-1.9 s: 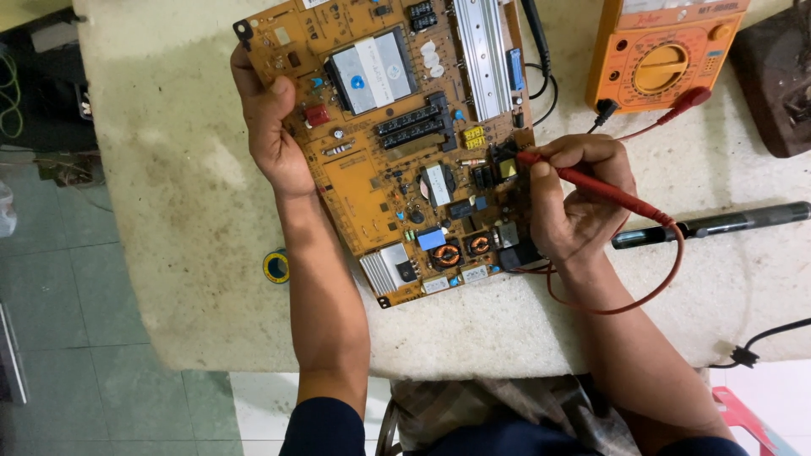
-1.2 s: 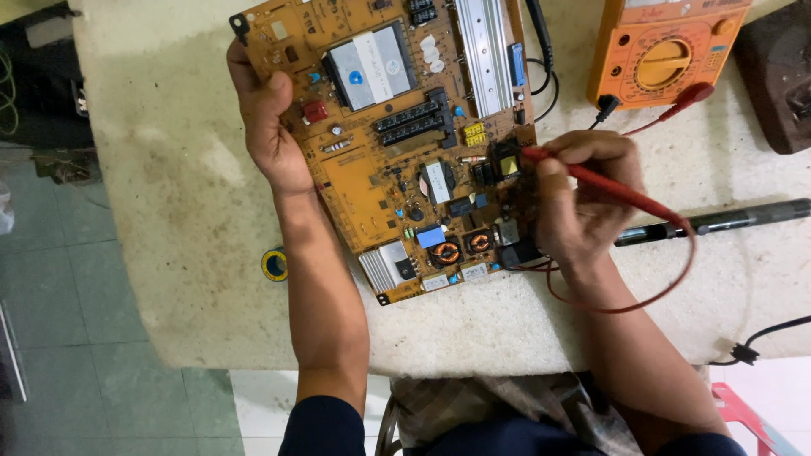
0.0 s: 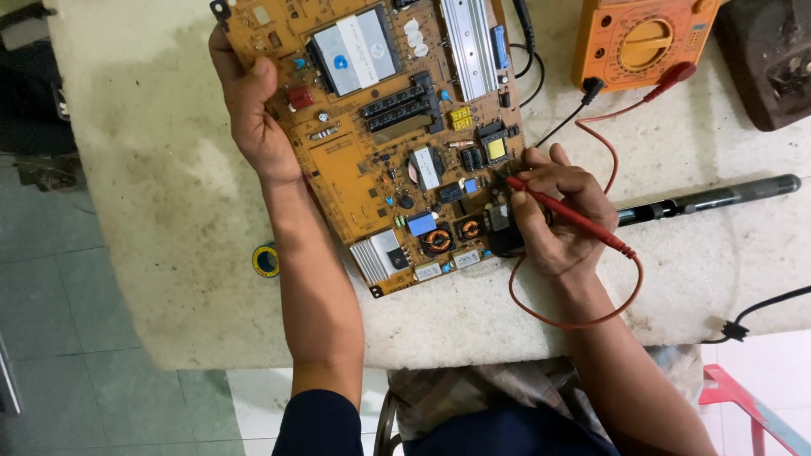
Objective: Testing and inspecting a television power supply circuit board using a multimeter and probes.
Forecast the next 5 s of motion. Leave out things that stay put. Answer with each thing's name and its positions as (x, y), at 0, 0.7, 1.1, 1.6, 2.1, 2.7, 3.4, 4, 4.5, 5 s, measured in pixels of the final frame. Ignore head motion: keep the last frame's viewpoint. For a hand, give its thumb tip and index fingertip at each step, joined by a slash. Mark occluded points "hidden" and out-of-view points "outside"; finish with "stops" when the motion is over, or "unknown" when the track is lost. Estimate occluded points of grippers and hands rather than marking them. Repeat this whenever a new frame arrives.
red multimeter probe: (569, 215) (566, 214) (572, 214) (572, 213) (581, 214) (580, 215) (587, 214) (588, 214) (596, 208) (593, 203)
right hand: (522, 192)/(533, 185) (521, 189)/(530, 184) (527, 189)/(537, 185) (527, 187)/(537, 185) (535, 190)/(546, 186) (534, 188)/(545, 188) (539, 186)/(552, 185) (543, 184)/(554, 183) (553, 178)/(564, 178) (549, 176)/(560, 175)

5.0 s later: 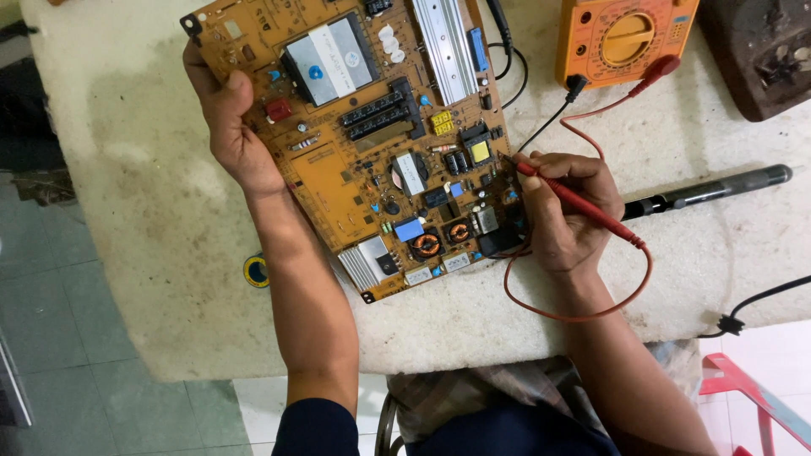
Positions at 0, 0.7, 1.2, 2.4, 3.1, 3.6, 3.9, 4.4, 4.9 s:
TV power supply circuit board: (371, 128) (372, 126) (398, 127) (404, 136) (404, 136) (404, 136) (404, 136) (404, 136) (411, 140)
red multimeter probe: (579, 203) (586, 204) (606, 213) (543, 152) (571, 141) (527, 179) (557, 134) (577, 161) (551, 81)
black multimeter probe: (498, 16) (498, 16) (498, 16) (432, 108) (185, 95) (307, 84) (449, 94) (542, 93) (522, 66)
left hand: (240, 79)/(210, 27) (236, 76)/(216, 27) (252, 85)/(225, 38) (430, 129)/(445, 95) (254, 119)/(251, 90) (352, 113)/(361, 66) (437, 134)/(426, 82) (478, 153)/(467, 100) (360, 119)/(292, 80)
right hand: (533, 177)/(544, 175) (539, 183)/(550, 180) (570, 180)/(582, 158) (473, 101)/(476, 96) (553, 91)/(497, 108) (515, 114)/(476, 90) (516, 85)/(493, 64) (562, 103)/(532, 89) (490, 78)/(482, 68)

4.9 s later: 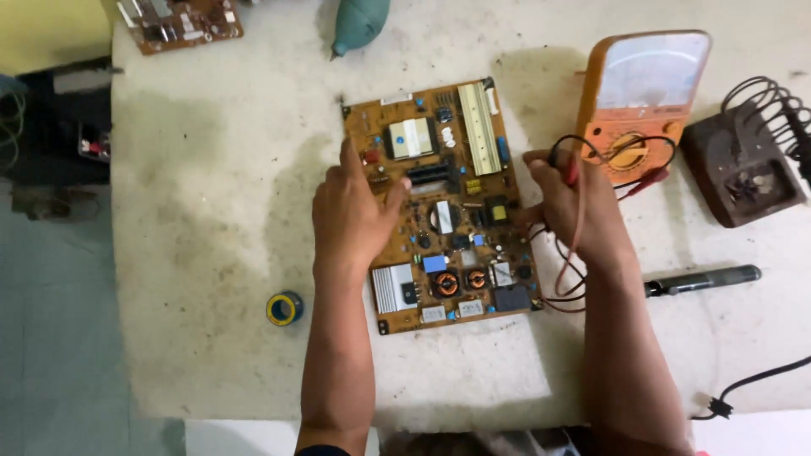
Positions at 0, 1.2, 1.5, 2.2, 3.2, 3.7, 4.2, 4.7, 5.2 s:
TV power supply circuit board: (441, 205) (324, 115) (321, 115) (299, 119) (341, 76) (356, 86) (352, 90) (363, 115) (371, 116)
red multimeter probe: (573, 175) (569, 188) (593, 178) (586, 199) (605, 171) (598, 168) (587, 169) (581, 171) (590, 180)
black multimeter probe: (555, 162) (535, 208) (548, 215) (559, 188) (553, 199) (553, 205) (544, 205) (543, 202) (551, 194)
left hand: (406, 183)/(351, 144) (193, 152)/(190, 121) (192, 145)/(185, 119) (164, 170)/(134, 156) (261, 140)/(215, 105) (269, 141)/(212, 100) (258, 146)/(210, 108) (261, 149)/(212, 113) (243, 153)/(195, 102)
right hand: (524, 166)/(515, 157) (530, 163)/(516, 168) (530, 174)/(510, 165) (532, 171)/(522, 151) (550, 153)/(533, 134) (543, 148)/(535, 142) (530, 154)/(529, 155) (529, 153)/(530, 162) (538, 156)/(526, 154)

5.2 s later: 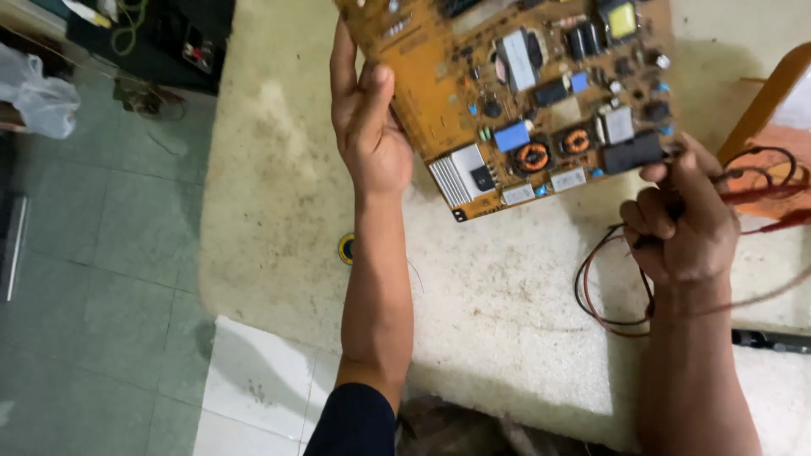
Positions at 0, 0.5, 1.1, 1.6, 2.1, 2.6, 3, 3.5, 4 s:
TV power supply circuit board: (507, 70) (384, 187) (387, 172) (385, 173) (380, 169) (385, 179) (395, 175) (386, 168) (493, 97)
red multimeter probe: (738, 196) (661, 228) (647, 221) (644, 220) (640, 217) (643, 216) (647, 217) (702, 235) (692, 242)
black multimeter probe: (672, 203) (634, 217) (616, 214) (612, 210) (613, 213) (612, 207) (618, 210) (669, 224) (671, 236)
left hand: (381, 74)/(346, 10) (330, 163)/(303, 108) (270, 108)/(296, 115) (271, 98)/(298, 119) (267, 111)/(295, 115) (267, 99)/(295, 118) (296, 184)/(316, 144) (335, 115)/(299, 96) (373, 71)/(384, 53)
right hand: (681, 155)/(665, 151) (592, 207)/(588, 175) (574, 209)/(565, 179) (573, 211)/(564, 180) (571, 206)/(566, 180) (572, 204)/(569, 180) (575, 204)/(575, 180) (612, 211)/(615, 195) (628, 233)/(613, 223)

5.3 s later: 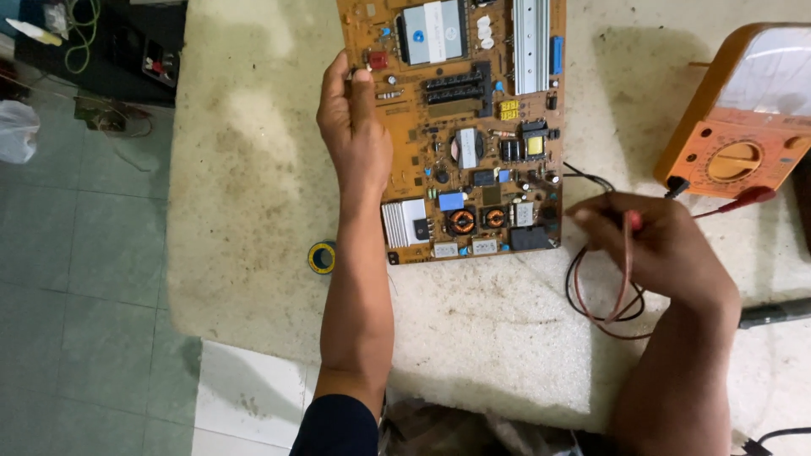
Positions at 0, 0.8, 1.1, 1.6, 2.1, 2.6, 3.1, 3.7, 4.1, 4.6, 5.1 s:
TV power supply circuit board: (459, 117) (482, 136) stops
red multimeter probe: (631, 222) (733, 183) (664, 216) (638, 232) (694, 176) (534, 317) (519, 355) (624, 393) (629, 390) stops
black multimeter probe: (616, 218) (647, 228) (604, 206) (553, 183) (293, 88) (265, 85) (387, 115) (414, 132) (429, 135) stops
left hand: (361, 77)/(345, 53) (409, 102)/(401, 104) (550, 210)/(550, 164) (550, 206)/(557, 185) (290, 94)/(287, 84) (257, 92)/(257, 89) (404, 121)/(399, 112) (433, 140)/(432, 136) (443, 142)/(444, 139) stops
right hand: (583, 220)/(575, 221) (704, 158)/(688, 118) (641, 183)/(622, 150) (595, 207)/(578, 173) (669, 167)/(683, 155) (509, 341)/(479, 322) (503, 360)/(496, 324) (620, 377)/(615, 367) (621, 375)/(616, 358) stops

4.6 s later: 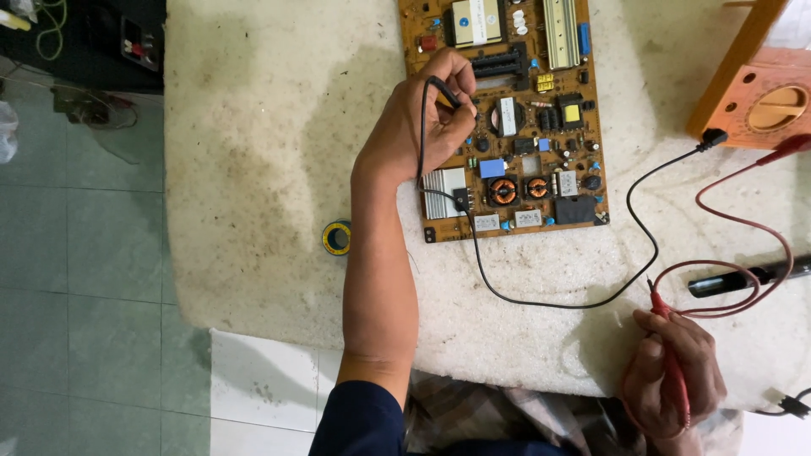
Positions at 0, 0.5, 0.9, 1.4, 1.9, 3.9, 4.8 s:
red multimeter probe: (670, 352) (673, 353) (713, 313) (565, 78) (546, 52) (443, 135) (430, 46)
black multimeter probe: (450, 96) (453, 97) (443, 89) (430, 88) (482, 130) hidden (506, 282)
left hand: (464, 106)/(469, 98) (467, 108)/(472, 100) (460, 102)/(461, 91) (445, 102)/(450, 81) (514, 162)/(510, 82) (446, 143)/(466, 159) (441, 82)/(452, 43)
right hand: (661, 339)/(654, 321) (663, 339)/(656, 321) (689, 298)/(681, 284) (535, 94)/(536, 81) (519, 90)/(522, 55) unknown

